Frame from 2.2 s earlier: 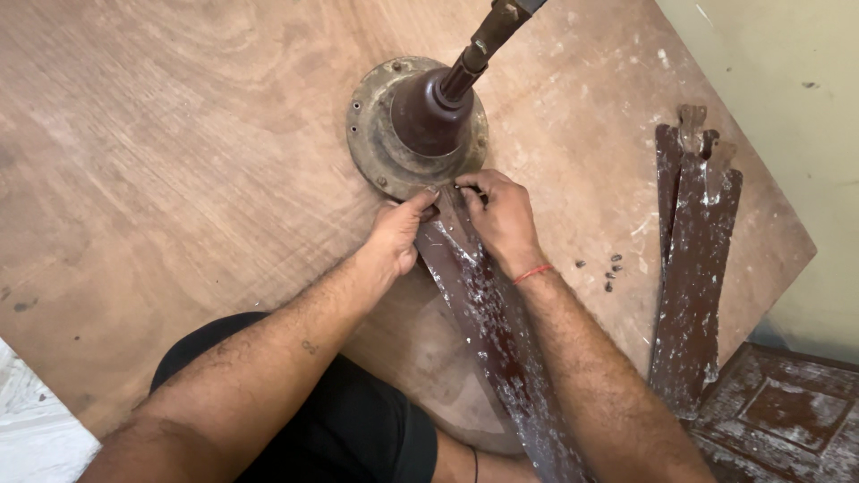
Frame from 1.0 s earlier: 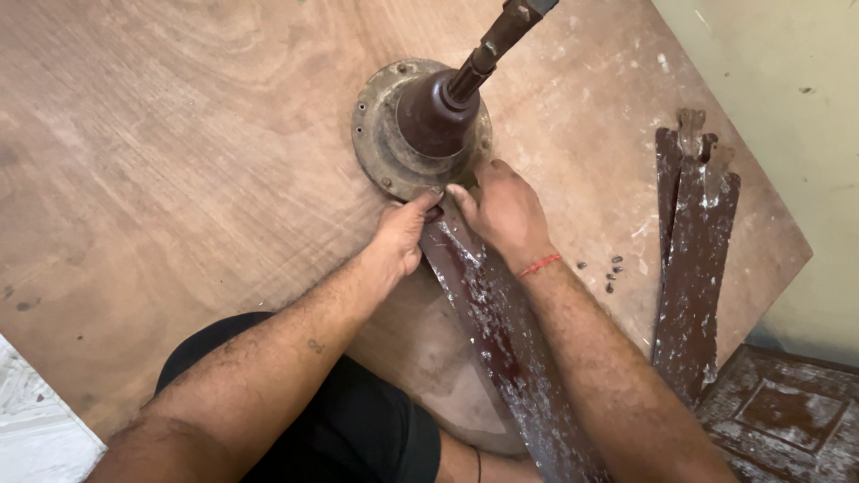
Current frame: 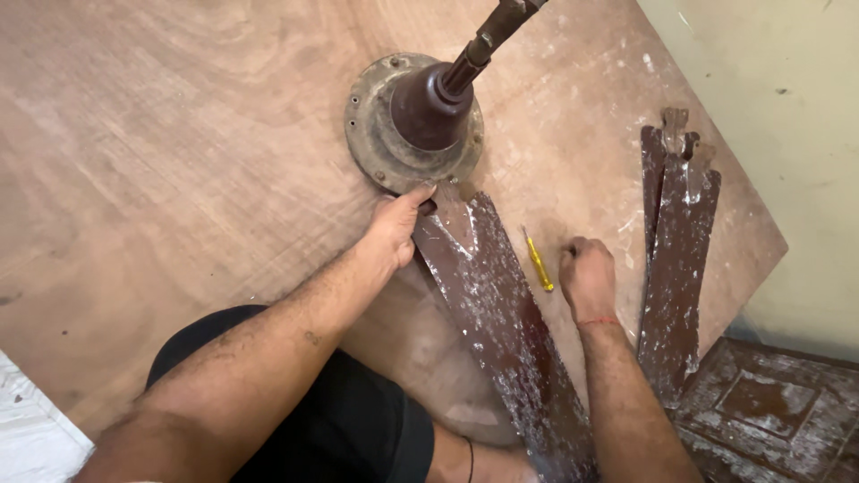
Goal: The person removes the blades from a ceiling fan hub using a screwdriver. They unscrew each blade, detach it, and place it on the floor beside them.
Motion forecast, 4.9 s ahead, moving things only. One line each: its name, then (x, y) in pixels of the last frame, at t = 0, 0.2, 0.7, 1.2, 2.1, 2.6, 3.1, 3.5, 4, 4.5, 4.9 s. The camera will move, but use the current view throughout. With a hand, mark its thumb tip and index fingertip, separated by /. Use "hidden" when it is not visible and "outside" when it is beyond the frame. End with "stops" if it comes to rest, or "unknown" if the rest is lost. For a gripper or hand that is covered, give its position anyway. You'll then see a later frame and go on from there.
yellow screwdriver: (538, 263) (538, 263) (538, 263) (538, 263) (538, 263) (538, 263) (547, 248) (552, 237) (466, 190) stops
right hand: (564, 249)/(564, 244) (514, 224)/(512, 215) (445, 190)/(445, 180) (445, 192)/(443, 183) (433, 192)/(443, 185) (435, 193)/(446, 183) (512, 204)/(512, 193) (547, 243)/(559, 247) (476, 198)/(474, 180) (472, 196)/(467, 179) (461, 188)/(484, 169)

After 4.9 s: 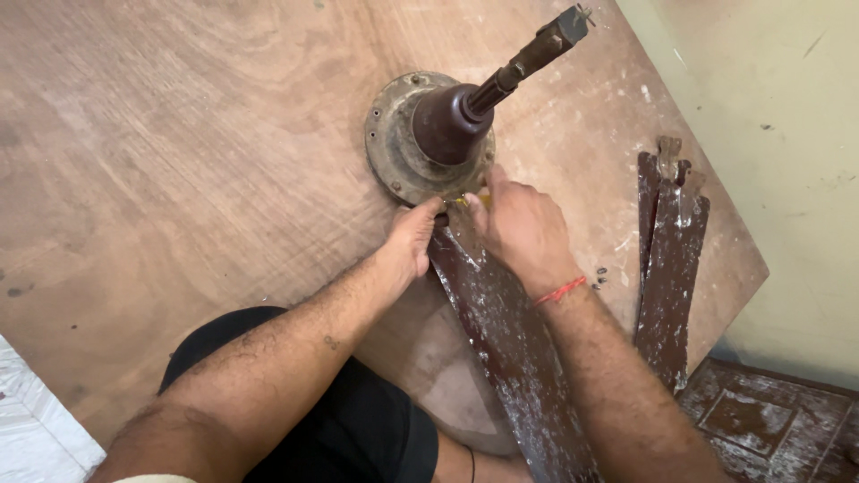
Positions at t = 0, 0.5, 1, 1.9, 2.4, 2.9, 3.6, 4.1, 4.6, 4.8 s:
yellow screwdriver: (476, 200) (465, 197) (469, 193) (470, 196) (458, 197) (461, 195) (469, 191) (493, 192) stops
right hand: (473, 202)/(494, 185) (476, 195)/(489, 183) (471, 198)/(491, 174) (477, 201)/(490, 179) (467, 199)/(490, 183) (473, 196)/(494, 184) (479, 189)/(499, 196) (509, 198)/(499, 186) stops

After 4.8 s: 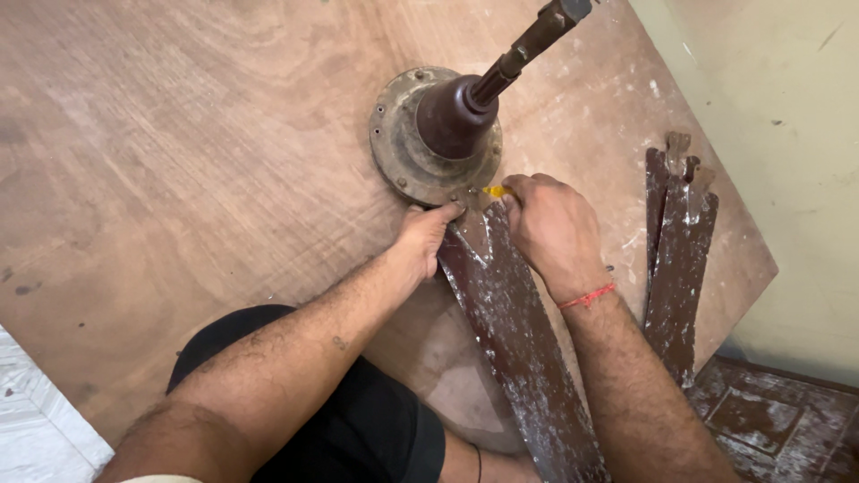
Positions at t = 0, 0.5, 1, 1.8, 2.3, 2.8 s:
right hand: (509, 200)/(505, 187) (500, 187)/(522, 179) (496, 186)/(524, 187) (499, 188)/(523, 188) (503, 197)/(524, 180) (498, 198)/(526, 187)

